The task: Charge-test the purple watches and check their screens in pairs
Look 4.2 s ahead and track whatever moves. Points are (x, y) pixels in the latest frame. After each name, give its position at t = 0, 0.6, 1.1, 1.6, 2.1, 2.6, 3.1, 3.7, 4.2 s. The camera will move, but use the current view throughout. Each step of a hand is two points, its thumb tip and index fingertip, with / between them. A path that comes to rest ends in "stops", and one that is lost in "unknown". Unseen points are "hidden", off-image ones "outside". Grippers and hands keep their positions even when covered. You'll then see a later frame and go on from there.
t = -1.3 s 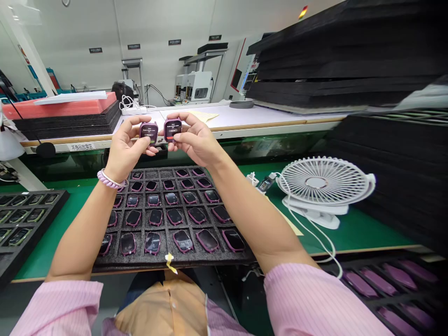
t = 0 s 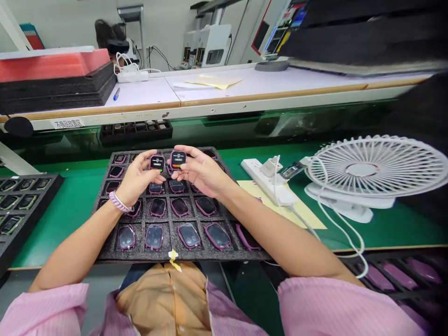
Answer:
purple smartwatch: (178, 160) (176, 168) (177, 170) (178, 170) (178, 169) stops
left hand: (162, 172)/(156, 152) (164, 178)/(160, 157) (165, 175)/(161, 162) (167, 175)/(161, 163) (166, 176)/(161, 161) (167, 181)/(161, 159) (169, 173)/(159, 162) (169, 173)/(158, 161) (167, 178)/(159, 157)
right hand: (177, 168)/(174, 150) (178, 178)/(173, 159) (176, 175)/(173, 162) (175, 173)/(174, 161) (175, 176)/(174, 160) (177, 178)/(174, 159) (176, 173)/(175, 159) (177, 171)/(175, 157) (177, 178)/(175, 157)

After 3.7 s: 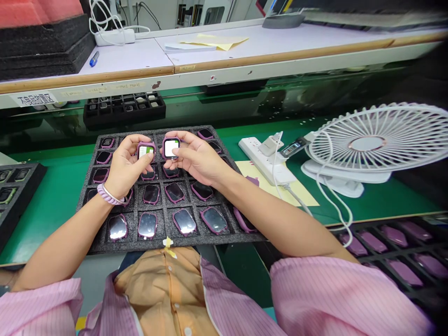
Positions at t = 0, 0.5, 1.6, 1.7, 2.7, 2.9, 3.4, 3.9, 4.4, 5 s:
purple smartwatch: (146, 152) (147, 149) (148, 147) (152, 150) (152, 152) (152, 152) (151, 148) (150, 151) (143, 149) (140, 134)
purple smartwatch: (171, 148) (171, 147) (174, 147) (176, 151) (178, 150) (178, 150) (177, 148) (178, 150) (173, 148) (177, 125)
left hand: (160, 155)/(148, 142) (158, 162)/(148, 137) (156, 160)/(150, 135) (158, 156)/(153, 138) (157, 154)/(153, 138) (156, 149)/(153, 139) (154, 163)/(152, 135) (146, 147)/(149, 135) (152, 154)/(145, 135) (147, 144)/(142, 127)
right hand: (169, 152)/(167, 137) (169, 161)/(167, 137) (170, 160)/(170, 137) (170, 148)/(171, 140) (169, 150)/(173, 139) (169, 149)/(173, 141) (170, 162)/(172, 138) (169, 147)/(173, 140) (179, 148)/(169, 138) (173, 139)/(171, 118)

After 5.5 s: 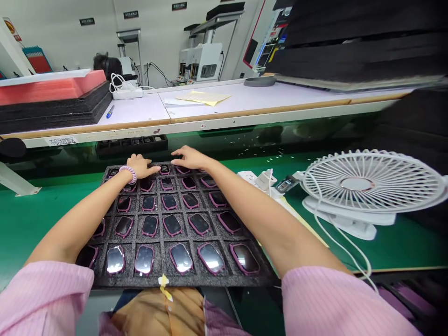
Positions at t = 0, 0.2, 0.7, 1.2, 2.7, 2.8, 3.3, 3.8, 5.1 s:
purple smartwatch: (182, 169) (185, 170) (168, 158) (142, 178) (140, 183) (140, 183) stops
purple smartwatch: (202, 169) (203, 168) (190, 157) (153, 185) (153, 189) (153, 189) (153, 191) stops
left hand: (160, 168)/(153, 163) (183, 166)/(179, 166) (176, 160)/(169, 160) (149, 184)/(148, 175) (146, 187)/(143, 174) (146, 187)/(143, 175) (146, 189)/(145, 175) stops
right hand: (174, 164)/(173, 158) (198, 165)/(203, 165) (185, 160)/(185, 158) (151, 185)/(153, 175) (158, 195)/(151, 179) stops

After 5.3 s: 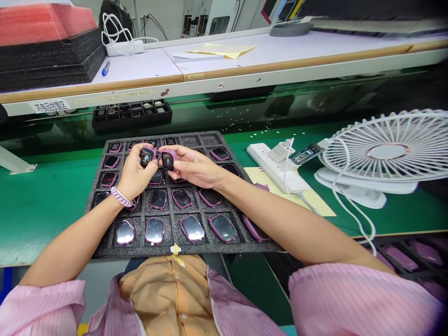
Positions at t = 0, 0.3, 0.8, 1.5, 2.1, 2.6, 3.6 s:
purple smartwatch: (147, 157) (148, 158) (153, 158) (156, 158) stops
right hand: (173, 166)/(160, 151) (171, 169)/(159, 153) (172, 152)/(166, 147) (172, 162)/(167, 148) stops

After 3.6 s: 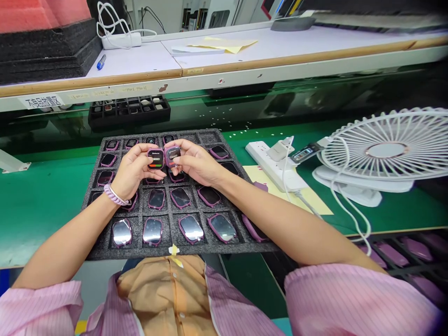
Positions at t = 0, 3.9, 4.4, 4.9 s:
purple smartwatch: (155, 159) hidden hidden (120, 117)
purple smartwatch: (173, 155) hidden hidden (324, 80)

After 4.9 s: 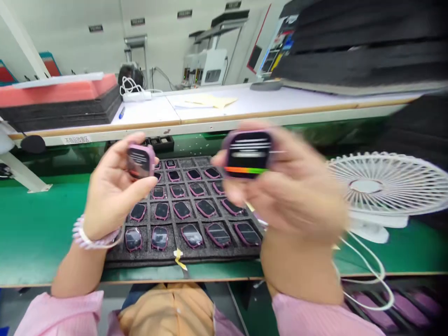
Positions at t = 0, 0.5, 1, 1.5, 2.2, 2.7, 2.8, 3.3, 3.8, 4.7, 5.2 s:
purple smartwatch: (141, 161) (160, 166) (166, 170) (158, 155) (147, 107) (143, 83) (141, 85) (143, 116) (148, 154) hidden hidden
purple smartwatch: (248, 154) (187, 164) (186, 169) (180, 155) (172, 105) (176, 77) (174, 81) (172, 113) (170, 152) (275, 120) (274, 106)
left hand: (165, 175)/(146, 139) (172, 175)/(160, 147) (168, 173)/(163, 157) (155, 156)/(155, 143) (142, 90)/(145, 92) (150, 105)/(140, 62) (154, 107)/(139, 63) (157, 134)/(141, 100) (163, 161)/(149, 143) unknown
right hand: (218, 173)/(213, 136) (186, 180)/(181, 152) (179, 175)/(178, 159) (176, 157)/(175, 145) (174, 91)/(166, 89) (173, 100)/(163, 53) (171, 101)/(160, 56) (171, 134)/(163, 93) (169, 158)/(164, 138) (285, 108)/(228, 104) unknown

